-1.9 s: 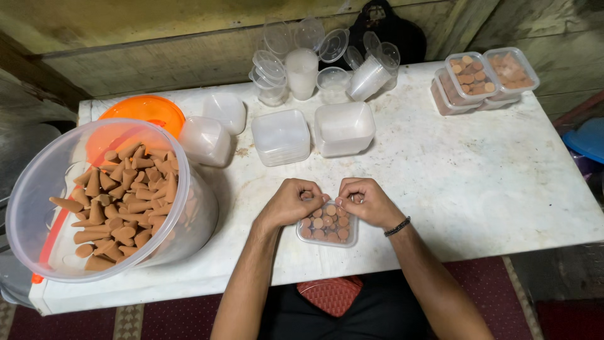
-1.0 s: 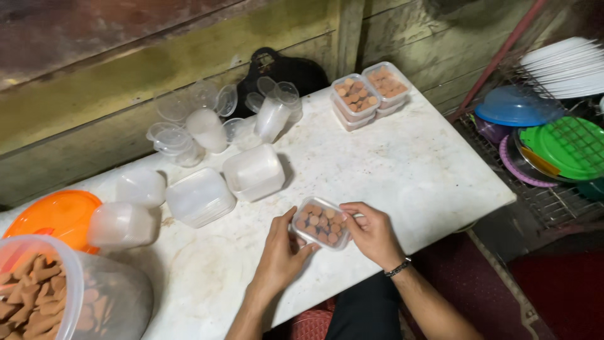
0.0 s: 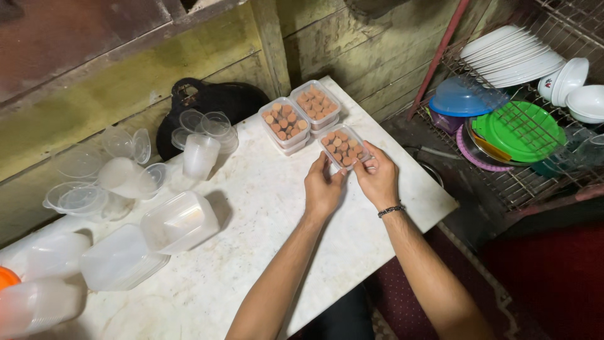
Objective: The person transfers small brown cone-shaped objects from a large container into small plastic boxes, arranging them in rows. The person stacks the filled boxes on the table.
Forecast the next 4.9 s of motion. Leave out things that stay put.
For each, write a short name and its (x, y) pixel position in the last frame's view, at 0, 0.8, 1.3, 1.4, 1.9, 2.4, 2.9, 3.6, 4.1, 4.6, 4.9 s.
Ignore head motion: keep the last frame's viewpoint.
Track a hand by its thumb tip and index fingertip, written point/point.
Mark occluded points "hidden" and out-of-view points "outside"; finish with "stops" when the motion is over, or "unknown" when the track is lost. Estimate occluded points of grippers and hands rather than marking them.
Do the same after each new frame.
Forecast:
lidded plastic box filled with cones: (343, 148) (344, 147) (344, 105) (331, 95) (318, 91) stops
left hand: (346, 170)/(324, 152) (349, 169)/(331, 152) (344, 135)/(329, 115) (334, 119)/(322, 102) (326, 110)/(317, 103) (316, 109)/(305, 105) (322, 109)/(299, 93) (318, 108)/(296, 94) (318, 109)/(295, 93) (272, 143)/(274, 153) (174, 212)/(175, 199)
right hand: (356, 161)/(366, 142) (357, 161)/(369, 142) (358, 122)/(373, 100) (346, 108)/(358, 89) (332, 101)/(344, 84) (332, 100)/(341, 83) (333, 101)/(341, 84) (333, 101)/(340, 84) (332, 101)/(340, 84) (302, 121)/(305, 99) (204, 215)/(196, 198)

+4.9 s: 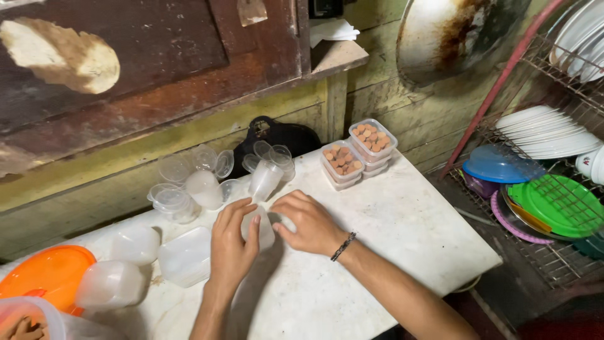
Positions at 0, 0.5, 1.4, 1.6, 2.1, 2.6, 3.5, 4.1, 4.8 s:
open clear plastic box: (259, 228) (240, 228) (238, 233) (236, 235) (230, 227) outside (229, 338) outside outside
left hand: (255, 218)/(256, 208) (240, 250)/(241, 247) (237, 250)/(236, 247) (233, 252)/(231, 249) (224, 262)/(188, 226) (213, 337)/(211, 313) (202, 327)/(203, 311) outside outside
right hand: (274, 226)/(269, 211) (257, 243)/(264, 245) (259, 244)/(257, 247) (256, 243)/(255, 247) (252, 237)/(250, 239) outside outside outside outside

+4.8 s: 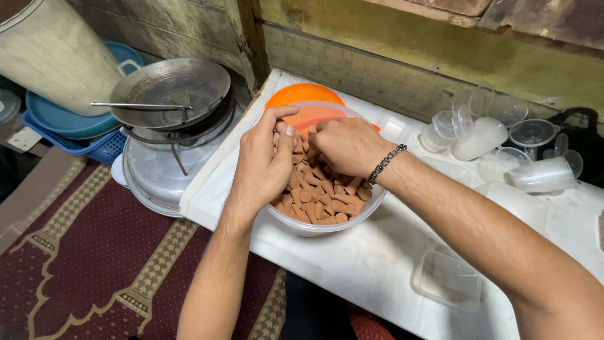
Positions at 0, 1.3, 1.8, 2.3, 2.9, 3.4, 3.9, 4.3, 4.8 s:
small brown cone: hidden (469, 276) (426, 266) (423, 263) (422, 264) (422, 264) (422, 264) (422, 264) hidden
left hand: (286, 129)/(297, 111) (434, 246)/(440, 242) (425, 248)/(432, 248) (422, 250)/(434, 252) (425, 250)/(437, 251) (426, 252)/(437, 253) (424, 247)/(434, 244) (426, 278)/(435, 270) (309, 147)/(313, 143)
right hand: (323, 158)/(326, 151) (475, 287)/(473, 275) (434, 275)/(432, 271) (431, 272)/(428, 266) (447, 274)/(446, 265) (467, 266)/(472, 262) (476, 263)/(481, 259) (447, 210)/(451, 205) (356, 152)/(350, 148)

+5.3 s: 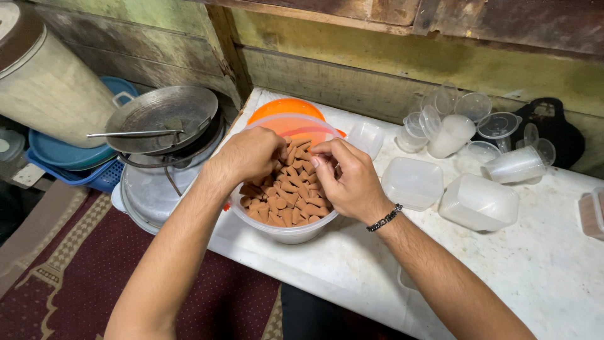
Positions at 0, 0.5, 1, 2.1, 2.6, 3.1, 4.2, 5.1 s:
left hand: (276, 166)/(278, 160) (259, 151)/(263, 145) (279, 149)/(281, 142) (269, 140)/(273, 140) (297, 152)/(297, 151) (293, 148)/(296, 145) (292, 141)/(299, 136) (444, 254)/(439, 253)
right hand: (316, 158)/(312, 152) (318, 158)/(313, 153) (332, 154)/(324, 145) (334, 158)/(328, 145) (335, 158)/(329, 145) (335, 158)/(329, 145) (332, 157)/(330, 143) (457, 264)/(456, 260)

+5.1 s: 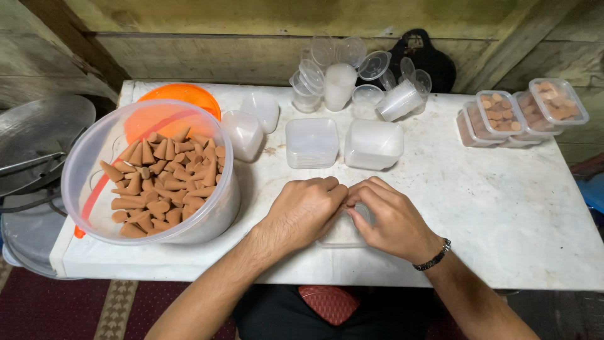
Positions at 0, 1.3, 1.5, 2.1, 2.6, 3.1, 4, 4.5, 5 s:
small brown cone: hidden hidden hidden hidden hidden hidden hidden (291, 172) (358, 210)
left hand: (339, 203)/(335, 204) (319, 205)/(327, 205) (319, 206)/(327, 204) (319, 206)/(322, 200) (233, 201)/(234, 191) (182, 152)/(184, 142) (177, 149)/(173, 139) (283, 183)/(274, 171) (351, 214)/(345, 211)
right hand: (352, 209)/(348, 206) (338, 221)/(336, 220) (338, 222)/(335, 220) (342, 219)/(341, 217) (265, 185)/(248, 183) (241, 180)/(194, 182) (237, 186)/(194, 183) (318, 191)/(308, 175) (368, 215)/(365, 207)

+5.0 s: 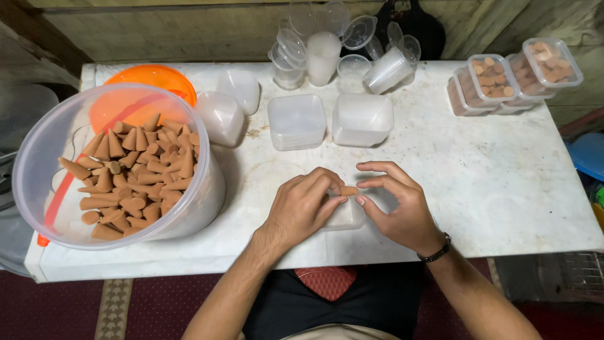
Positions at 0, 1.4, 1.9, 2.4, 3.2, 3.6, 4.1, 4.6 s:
small brown cone: (349, 191) (334, 200) (334, 198) (335, 199) (333, 198) hidden hidden hidden
left hand: (342, 195)/(335, 193) (313, 183)/(319, 179) (314, 184)/(319, 180) (315, 183)/(320, 179) (314, 184)/(316, 179) (285, 206)/(288, 190) (113, 145)/(120, 146) (137, 126)/(137, 123)
right hand: (360, 196)/(357, 187) (340, 204)/(340, 200) (341, 205)/(344, 200) (340, 207)/(344, 202) (341, 208)/(345, 202) (305, 193)/(296, 183) (172, 144)/(140, 141) (184, 118)/(150, 106)

